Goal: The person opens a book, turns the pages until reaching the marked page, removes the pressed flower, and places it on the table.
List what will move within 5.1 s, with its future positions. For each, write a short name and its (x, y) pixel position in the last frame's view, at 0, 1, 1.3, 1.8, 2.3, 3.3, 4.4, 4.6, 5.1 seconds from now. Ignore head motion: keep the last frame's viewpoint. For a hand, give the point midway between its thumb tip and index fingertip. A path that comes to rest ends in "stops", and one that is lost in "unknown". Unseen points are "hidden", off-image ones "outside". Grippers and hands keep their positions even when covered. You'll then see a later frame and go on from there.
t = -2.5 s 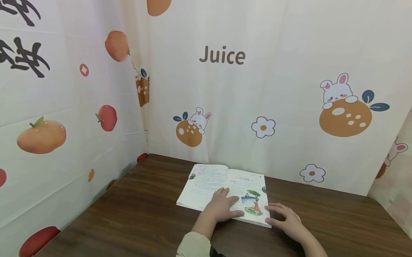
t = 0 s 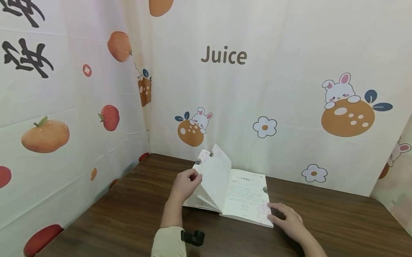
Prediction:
left hand: (199, 180) (195, 193) (231, 198) (238, 202) (242, 207) (249, 213) (234, 187) (223, 183) (200, 182)

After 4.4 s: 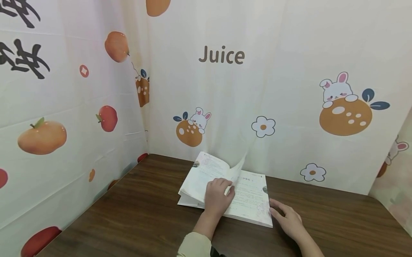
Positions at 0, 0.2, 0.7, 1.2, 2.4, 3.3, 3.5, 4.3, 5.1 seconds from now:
left hand: (233, 187) (222, 183) (199, 182) (188, 188) (234, 197) (243, 210) (243, 209) (242, 202) (228, 186)

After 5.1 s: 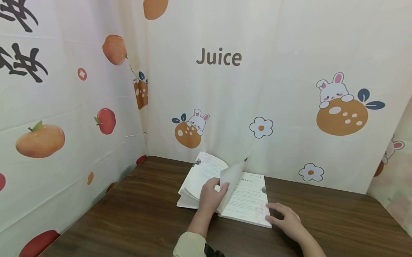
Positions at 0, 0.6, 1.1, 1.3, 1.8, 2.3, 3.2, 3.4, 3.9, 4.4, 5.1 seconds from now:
left hand: (226, 186) (214, 179) (195, 181) (191, 182) (185, 194) (204, 191) (241, 209) (241, 211) (242, 210) (235, 197) (221, 181)

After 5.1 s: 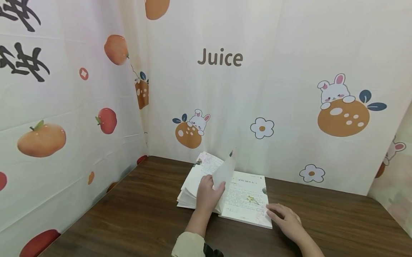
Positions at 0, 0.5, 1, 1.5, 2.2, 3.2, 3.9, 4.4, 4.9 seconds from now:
yellow pressed flower: (252, 200) (252, 200) (252, 200) (252, 200) (252, 199) (253, 198) (254, 197) (274, 197) (284, 200)
left hand: (221, 181) (196, 179) (188, 194) (189, 196) (188, 196) (191, 190) stops

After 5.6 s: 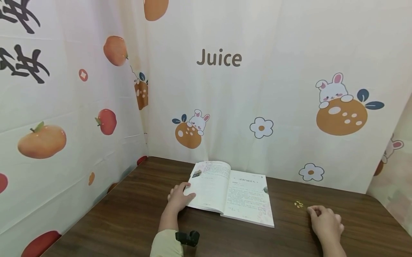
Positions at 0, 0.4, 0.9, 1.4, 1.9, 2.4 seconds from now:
illustrated paperback book: (227, 193) (228, 192) (243, 194) (248, 194) stops
left hand: (192, 189) (197, 177) (232, 178) (247, 206) (251, 216) (252, 215)
right hand: (311, 210) (287, 207) (285, 205) (287, 204) (275, 209) (271, 213)

